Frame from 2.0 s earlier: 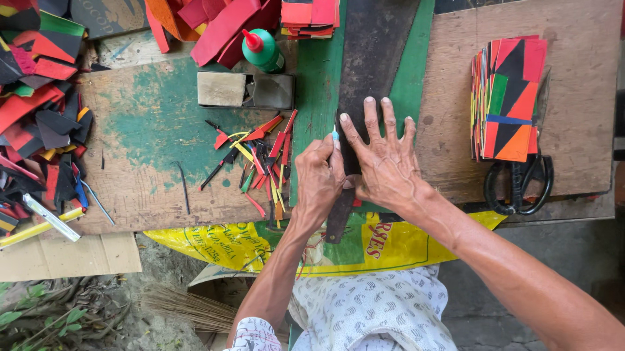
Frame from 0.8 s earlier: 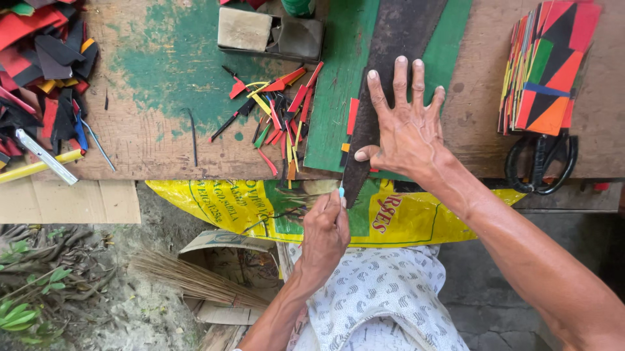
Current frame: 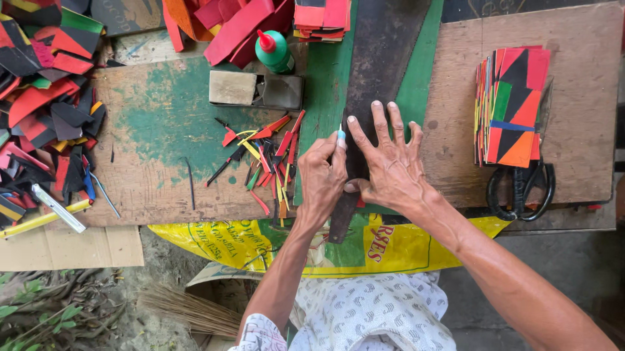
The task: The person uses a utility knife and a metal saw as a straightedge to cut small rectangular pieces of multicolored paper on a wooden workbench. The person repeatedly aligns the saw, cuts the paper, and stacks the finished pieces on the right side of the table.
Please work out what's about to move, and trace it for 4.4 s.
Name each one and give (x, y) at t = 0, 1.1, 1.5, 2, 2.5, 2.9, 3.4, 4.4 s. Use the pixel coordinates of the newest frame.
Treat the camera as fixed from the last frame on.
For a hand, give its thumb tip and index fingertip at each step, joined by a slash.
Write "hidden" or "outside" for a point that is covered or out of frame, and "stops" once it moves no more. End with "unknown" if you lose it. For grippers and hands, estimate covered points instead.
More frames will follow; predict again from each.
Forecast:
light blue utility knife: (341, 137) (338, 180) (337, 192) (327, 231) (343, 135) (344, 137) (341, 169) (325, 231)
metal saw blade: (376, 73) (375, 86) (372, 94) (369, 93) (380, 72) (379, 77) (376, 83) (374, 88)
left hand: (342, 139)/(341, 135) (338, 189)/(340, 178) (336, 204)/(338, 196) (328, 240)/(330, 229) (344, 139)/(344, 133) (345, 141)/(346, 141) (341, 175)/(342, 173) (326, 232)/(328, 228)

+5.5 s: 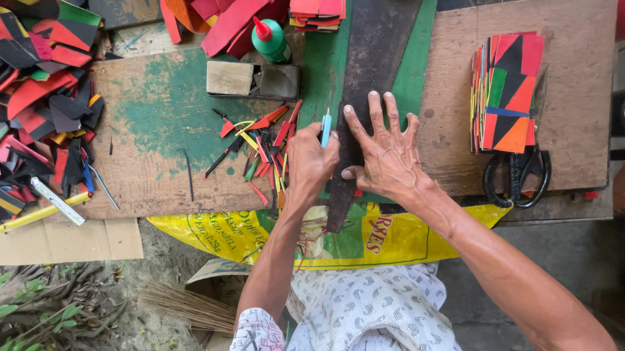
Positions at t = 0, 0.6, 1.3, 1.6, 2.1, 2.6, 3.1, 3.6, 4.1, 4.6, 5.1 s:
light blue utility knife: (326, 129) (329, 127) (336, 127) (336, 135) (334, 158) (332, 173) (328, 206) (323, 222) (337, 128) (336, 127) (329, 195)
left hand: (334, 130)/(330, 136) (333, 133)/(337, 129) (339, 132)/(342, 131) (337, 138)/(338, 140) (335, 163)/(335, 169) (332, 186)/(332, 186) (328, 214)/(330, 215) (323, 227)/(325, 225) (339, 134)/(342, 125) (337, 131)/(337, 134) (330, 199)/(330, 201)

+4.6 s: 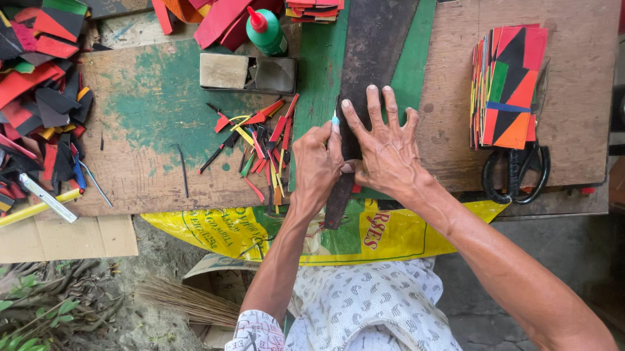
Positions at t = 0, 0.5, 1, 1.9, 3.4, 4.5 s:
light blue utility knife: (335, 123) (328, 191) (322, 141) (251, 220) (265, 124) (244, 162)
metal saw blade: (368, 62) (369, 66) (369, 64) (320, 112) (331, 82) (331, 82)
multicolored patchwork piece with brown patch: (332, 148) (332, 148) (333, 137) (348, 151) (503, 91) (503, 91)
dark sharpening stone: (275, 74) (275, 74) (275, 74) (275, 74) (275, 74) (313, 57)
left hand: (336, 127)/(336, 130) (329, 196)/(329, 197) (331, 146)/(326, 151) (270, 209)/(265, 208) (262, 103)/(280, 121) (233, 147)/(250, 149)
right hand: (351, 169)/(346, 103) (348, 171)/(346, 103) (348, 169)/(346, 101) (351, 140)/(376, 87) (318, 52)/(314, 8) (351, 54)/(306, 21)

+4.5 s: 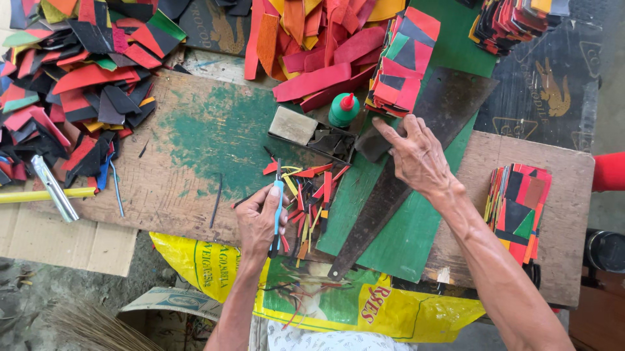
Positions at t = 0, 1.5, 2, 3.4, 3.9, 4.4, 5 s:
light blue utility knife: (278, 205) (291, 203) (312, 155) (317, 157) (316, 138) (319, 152) (323, 171)
green bottle with red nozzle: (344, 109) (346, 110) (384, 149) (323, 134) (226, 133) (237, 139) (237, 139)
dark sharpening stone: (373, 143) (335, 138) stops
left hand: (276, 189)/(287, 196) (290, 191)/(298, 186) (314, 164)/(310, 157) (312, 169)/(315, 161) (318, 168)/(318, 166) (318, 174)/(318, 173) (322, 166)/(327, 180)
right hand: (397, 152)/(376, 118) (332, 122)/(352, 96) (385, 162)/(384, 132) (321, 162)/(328, 113) (232, 152)/(229, 117) (284, 120)/(291, 111) (417, 56)/outside

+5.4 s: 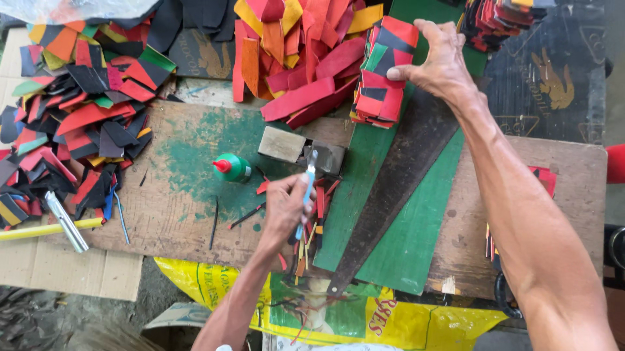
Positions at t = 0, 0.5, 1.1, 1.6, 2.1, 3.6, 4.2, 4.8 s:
light blue utility knife: (308, 191) (321, 197) (305, 192) (308, 192) (303, 193) (245, 273) (304, 289) (292, 271)
metal saw blade: (402, 166) (402, 166) (402, 166) (402, 166) (402, 166) (402, 166) (396, 182) (384, 186)
multicolored patchwork piece with orange end: (387, 68) (387, 63) (378, 74) (385, 63) (394, 49) (398, 238) (394, 248) (390, 243)
left hand: (311, 179)/(318, 198) (312, 183)/(320, 197) (308, 181)/(316, 202) (307, 185)/(317, 194) (304, 186)/(313, 198) (247, 273)/(250, 281) (322, 286)/(315, 278) (310, 268)/(312, 257)
right hand: (390, 81)/(420, 19) (391, 66)/(422, 12) (383, 76)/(408, 31) (410, 37)/(419, 29) (403, 40)/(403, 24) (400, 229)/(410, 211) (387, 282)/(406, 251) (379, 285)/(395, 252)

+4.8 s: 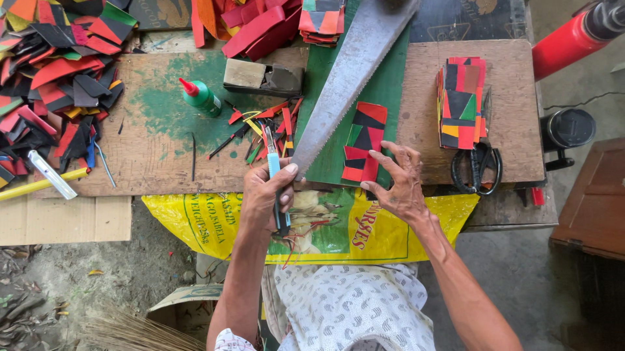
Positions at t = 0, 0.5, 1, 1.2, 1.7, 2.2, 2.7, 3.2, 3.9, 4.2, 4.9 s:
light blue utility knife: (275, 175) (283, 181) (318, 210) (320, 211) (321, 211) (322, 208) stops
metal saw blade: (347, 78) (353, 80) (371, 89) (371, 88) (370, 91) (369, 96) (370, 95) (369, 98) (366, 102) stops
multicolored patchwork piece with orange end: (364, 142) (356, 137) (346, 143) (344, 142) (344, 144) (342, 145) (342, 143) (341, 145) stops
left hand: (291, 168)/(293, 163) (298, 174)/(301, 167) (332, 204)/(334, 198) (335, 205)/(337, 201) (335, 205)/(338, 201) (336, 203)/(336, 201) (336, 199)/(338, 196) (335, 198)/(338, 197) stops
right hand: (361, 188)/(371, 154) (352, 181)/(362, 149) (355, 183)/(366, 150) (357, 181)/(370, 149) (355, 183)/(370, 148) (360, 185)/(361, 121) stops

